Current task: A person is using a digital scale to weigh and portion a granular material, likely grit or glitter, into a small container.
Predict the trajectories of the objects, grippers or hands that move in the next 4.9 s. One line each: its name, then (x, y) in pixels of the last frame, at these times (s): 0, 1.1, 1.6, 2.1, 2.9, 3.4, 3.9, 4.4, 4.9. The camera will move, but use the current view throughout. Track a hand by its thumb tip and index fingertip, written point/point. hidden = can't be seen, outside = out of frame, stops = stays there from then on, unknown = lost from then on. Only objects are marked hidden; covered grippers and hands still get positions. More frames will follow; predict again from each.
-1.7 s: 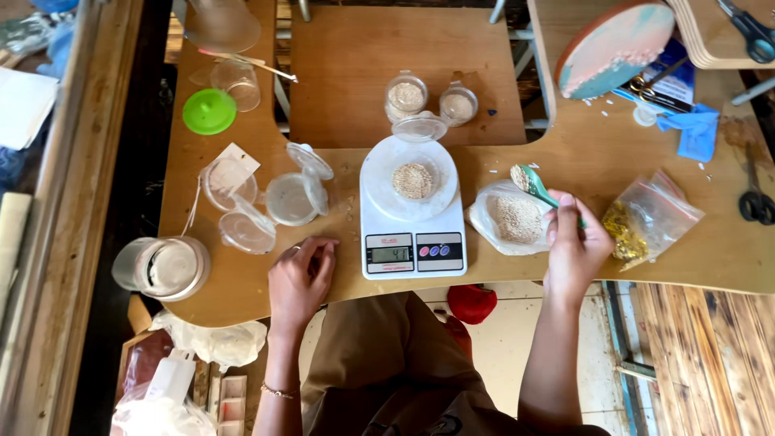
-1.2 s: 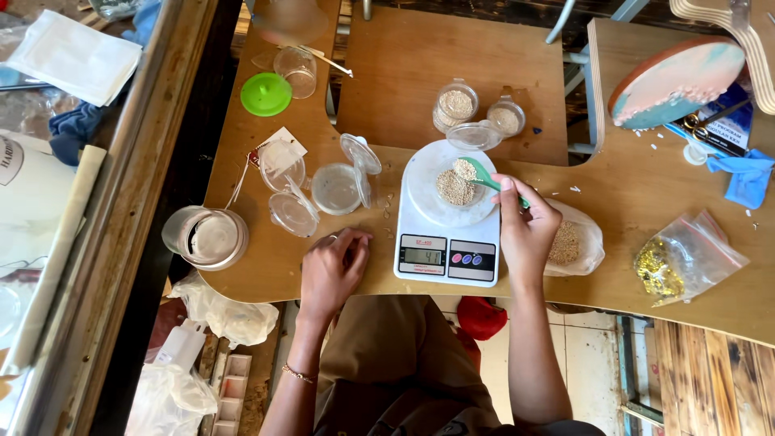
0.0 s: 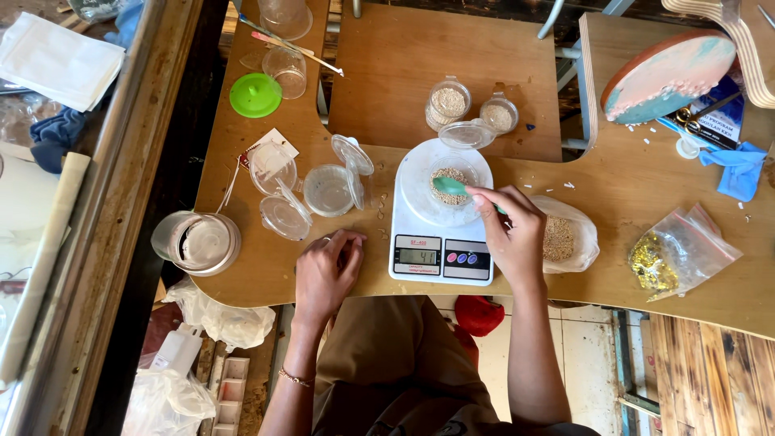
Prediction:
green plastic spoon: (467, 193) (574, 224) (590, 256) (584, 254) (534, 201) (483, 189) (499, 179) (485, 184) (543, 202)
right hand: (479, 193)/(468, 187) (595, 234)/(585, 225) (611, 260)/(598, 254) (604, 255)/(590, 251) (558, 194)/(543, 193) (501, 183)/(487, 184) (522, 176)/(506, 176) (500, 182)/(488, 185) (572, 203)/(554, 202)

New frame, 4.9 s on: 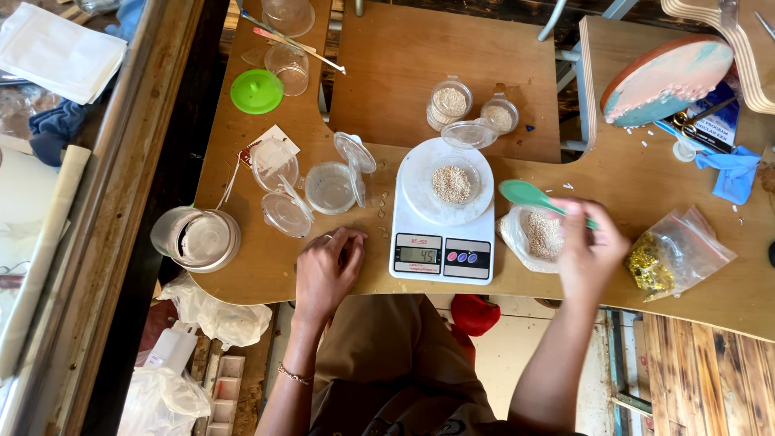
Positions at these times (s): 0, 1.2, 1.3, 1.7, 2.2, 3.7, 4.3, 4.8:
green plastic spoon: (544, 202) (571, 244) (579, 247) (587, 244) (529, 186) (512, 183) (586, 241) (587, 244)
right hand: (573, 203)/(555, 202) (604, 235)/(583, 246) (614, 237)/(590, 250) (629, 237)/(599, 249) (566, 168)/(538, 188) (531, 185)/(519, 195) (620, 225)/(601, 247) (633, 234)/(603, 253)

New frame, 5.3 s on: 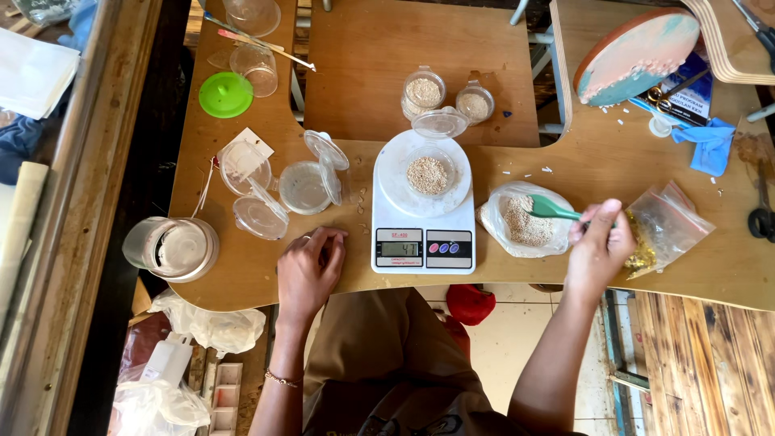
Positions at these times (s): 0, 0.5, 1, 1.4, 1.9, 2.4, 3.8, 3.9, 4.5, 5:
green plastic spoon: (562, 213) (481, 166) (479, 172) (478, 168) (578, 210) (580, 236) (530, 184) (507, 170) (476, 161) (480, 159)
right hand: (615, 204)/(587, 223) (510, 151)/(497, 168) (490, 171)/(496, 177) (486, 167)/(489, 180) (594, 212)/(607, 218) (591, 243)/(601, 250) (546, 186)/(562, 196) (521, 169)/(536, 176) (493, 158)/(503, 168) (496, 157)/(501, 182)

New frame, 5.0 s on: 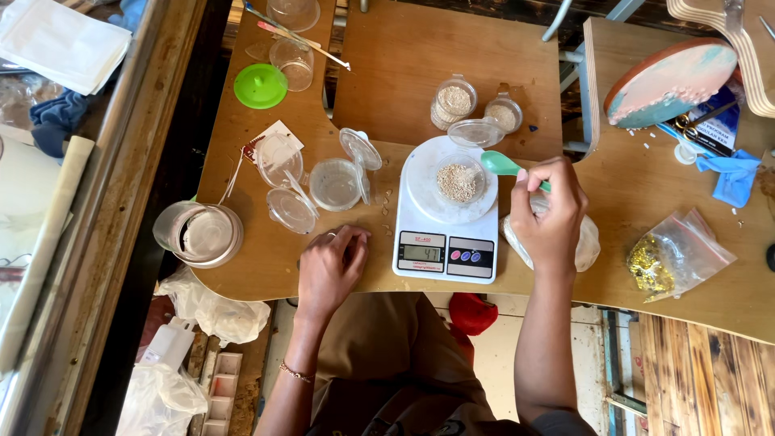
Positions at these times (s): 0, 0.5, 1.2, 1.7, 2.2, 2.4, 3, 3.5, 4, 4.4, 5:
green plastic spoon: (515, 171) (595, 234) (574, 238) (585, 235) (516, 179) (500, 177) (513, 171) (534, 188) (589, 242) (573, 239) (577, 206)
left hand: (360, 240)/(364, 239) (359, 239)/(364, 239) (359, 239)/(365, 238) (360, 239)/(365, 238) (361, 240)/(365, 239) (361, 240)/(366, 239) (361, 240)/(365, 240) (361, 240)/(365, 239) (359, 239)/(365, 238) (360, 238)/(366, 238) (389, 222)/(391, 214)
right hand: (531, 170)/(535, 195) (611, 236)/(620, 248) (587, 243)/(596, 250) (598, 239)/(611, 250) (526, 179)/(541, 190) (515, 174)/(525, 186) (528, 171)/(537, 187) (547, 190)/(557, 208) (605, 249)/(610, 260) (582, 243)/(585, 250) (589, 212)/(599, 216)

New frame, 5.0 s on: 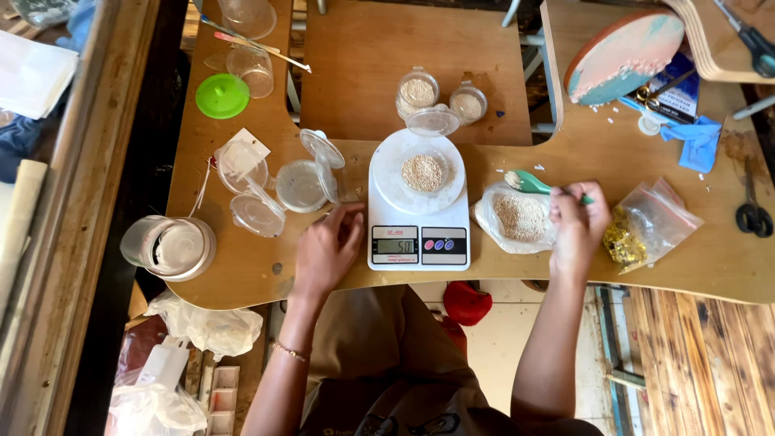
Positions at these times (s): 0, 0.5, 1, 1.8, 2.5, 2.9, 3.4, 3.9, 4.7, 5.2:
green plastic spoon: (544, 189) (467, 157) (475, 157) (450, 172) (553, 196) (555, 220) (556, 223) (563, 221) (458, 163) (448, 162)
left hand: (360, 222)/(362, 214) (367, 200)/(369, 184) stops
right hand: (556, 193)/(565, 197) (479, 155)/(492, 165) (490, 154)/(501, 168) (462, 174)/(470, 191) (565, 196)/(578, 211) (568, 227)/(573, 236) (567, 224)/(577, 235) (573, 218)/(584, 231) (473, 162)/(480, 170) (461, 159)/(468, 169)

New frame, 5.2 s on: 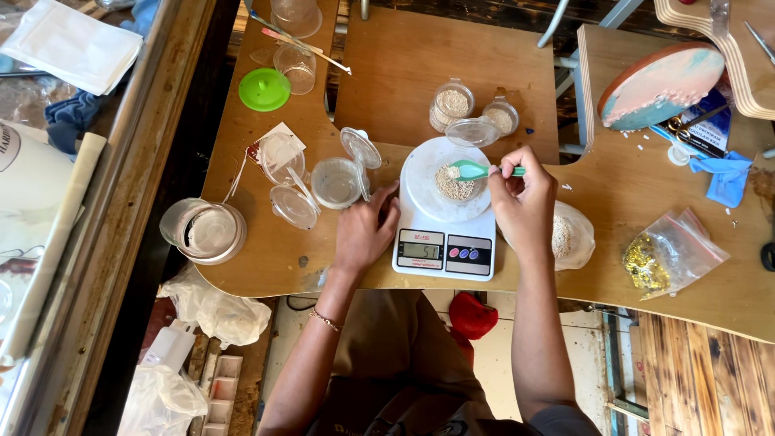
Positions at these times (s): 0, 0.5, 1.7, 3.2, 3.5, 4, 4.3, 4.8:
green plastic spoon: (484, 172) (496, 173) (573, 237) (553, 189) (563, 189) (538, 166) (504, 159) (510, 158)
white plastic bag of beige granules: (566, 236) (566, 236) (566, 236) (571, 205) (568, 229) stops
left hand: (394, 204)/(397, 187) (395, 206)/(398, 188) (395, 206)/(398, 188) (437, 279)/(406, 196) (402, 229)/(398, 196) (414, 172)/(406, 145) (412, 163)/(415, 143) (409, 159)/(414, 142)
right hand: (497, 171)/(504, 181) (508, 172)/(517, 188) (584, 239)/(592, 250) (569, 188)/(567, 195) (578, 189)/(577, 195) (554, 165)/(556, 167) (516, 156)/(519, 163) (525, 157)/(531, 169)

